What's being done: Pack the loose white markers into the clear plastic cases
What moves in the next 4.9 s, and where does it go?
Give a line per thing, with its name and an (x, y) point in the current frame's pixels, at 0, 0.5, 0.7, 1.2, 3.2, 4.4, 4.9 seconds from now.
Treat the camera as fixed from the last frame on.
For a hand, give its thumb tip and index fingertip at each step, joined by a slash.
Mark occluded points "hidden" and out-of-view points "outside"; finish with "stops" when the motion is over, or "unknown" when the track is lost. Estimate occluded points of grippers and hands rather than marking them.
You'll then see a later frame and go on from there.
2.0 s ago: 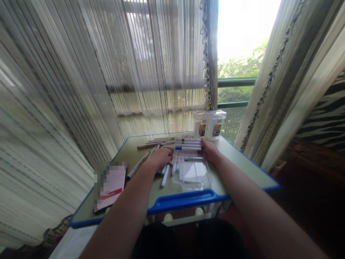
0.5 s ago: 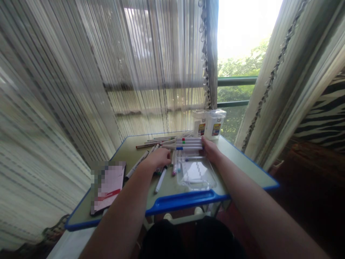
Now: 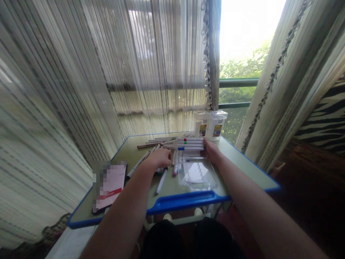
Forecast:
white marker with black band: (162, 181) (163, 179) (163, 181) (161, 182) (181, 152) (186, 152) (189, 152)
left hand: (167, 163)/(170, 163) (171, 159)/(170, 162) (172, 163)/(170, 165) (169, 166)/(169, 166) (169, 142)/(170, 144) (173, 142)/(174, 149) unknown

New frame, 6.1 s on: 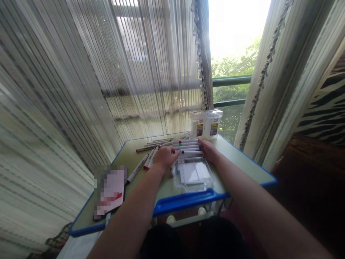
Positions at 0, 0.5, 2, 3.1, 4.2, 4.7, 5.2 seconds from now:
clear plastic hinged marker case: (191, 160) (191, 160) (185, 157) (186, 155) (194, 149) (191, 154) (193, 155)
white marker with black band: (190, 152) (190, 152) (183, 148) (185, 146) (192, 142) (191, 147) (192, 147)
left hand: (180, 151)/(175, 155) (180, 152)/(175, 154) (175, 144)/(169, 140) (179, 145)/(178, 148) (175, 155)/(178, 149) (170, 146)/(173, 142) (173, 144)/(175, 137)
right hand: (197, 140)/(193, 140) (197, 139)/(193, 140) (193, 150)/(190, 139) (194, 147)/(192, 137) (200, 143)/(200, 140) (198, 145)/(196, 137) (197, 144)/(197, 142)

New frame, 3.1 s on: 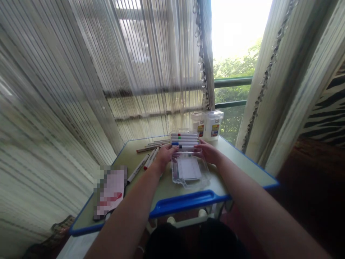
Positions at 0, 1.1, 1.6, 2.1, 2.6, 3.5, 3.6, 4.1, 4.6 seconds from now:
clear plastic hinged marker case: (187, 156) (195, 151) (192, 155) (194, 156) (194, 157) (193, 157) stops
white marker with black band: (186, 147) (193, 144) (192, 148) (193, 148) (192, 149) (192, 149) (190, 149) (190, 151) (191, 152)
left hand: (180, 147)/(179, 149) (176, 156)/(179, 150) (170, 147)/(174, 143) (173, 145)/(176, 138) (173, 147)/(175, 141) (184, 153)/(189, 146) (185, 154)/(190, 146) (185, 154)/(190, 151) (187, 155)/(189, 153)
right hand: (195, 148)/(193, 138) (201, 145)/(201, 141) (199, 146)/(197, 139) (198, 145)/(198, 143) (198, 144)/(198, 144) (196, 140)/(194, 143) (196, 140)/(194, 143) (194, 141)/(189, 143) (195, 140)/(190, 143)

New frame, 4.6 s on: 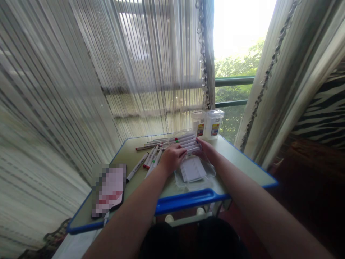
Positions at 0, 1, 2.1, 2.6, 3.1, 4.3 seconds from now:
white marker with black band: (190, 150) (190, 154) (189, 151) (190, 150) (190, 150) (188, 143)
left hand: (187, 153)/(188, 152) (185, 157)/(188, 155) (185, 154)/(188, 151) (184, 155)/(189, 151) (187, 154)/(189, 152) (178, 141)/(174, 139)
right hand: (195, 138)/(190, 141) (195, 139)/(190, 142) (193, 140)/(186, 142) (194, 139)/(188, 141) (194, 139)/(189, 142) (199, 144)/(197, 136)

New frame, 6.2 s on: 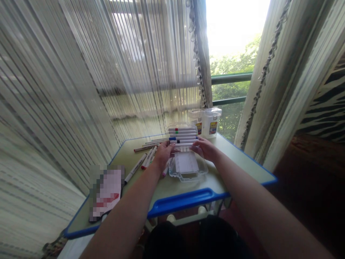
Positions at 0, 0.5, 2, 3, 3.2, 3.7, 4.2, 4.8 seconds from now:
clear plastic hinged marker case: (185, 151) (184, 151) (184, 152) (184, 151) (185, 152) (184, 152) (189, 155) (190, 157)
white marker with black band: (184, 145) (183, 145) (184, 146) (183, 146) (185, 147) (183, 147) (187, 149) (187, 152)
left hand: (177, 144)/(176, 143) (176, 145)/(176, 143) (173, 147)/(174, 145) (170, 141)/(173, 142) (171, 142)/(175, 143) (172, 143)/(174, 144) (177, 146)/(179, 147) (175, 143)/(178, 145)
right hand: (193, 145)/(191, 138) (193, 147)/(190, 139) (197, 145)/(194, 138) (194, 143)/(193, 139) (196, 140)/(195, 139) (192, 143)/(192, 139) (194, 137)/(195, 139) (194, 139)/(194, 141)

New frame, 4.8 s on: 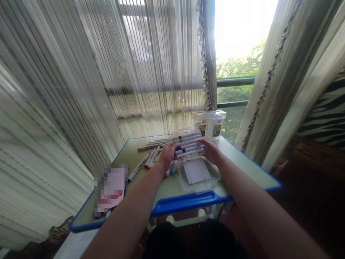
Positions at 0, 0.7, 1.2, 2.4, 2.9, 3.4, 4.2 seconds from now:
left hand: (179, 143)/(181, 146) (179, 144)/(181, 146) (177, 144)/(180, 144) (168, 153)/(170, 152) (157, 152)/(160, 153) (158, 153)/(156, 154) (170, 153)/(171, 151)

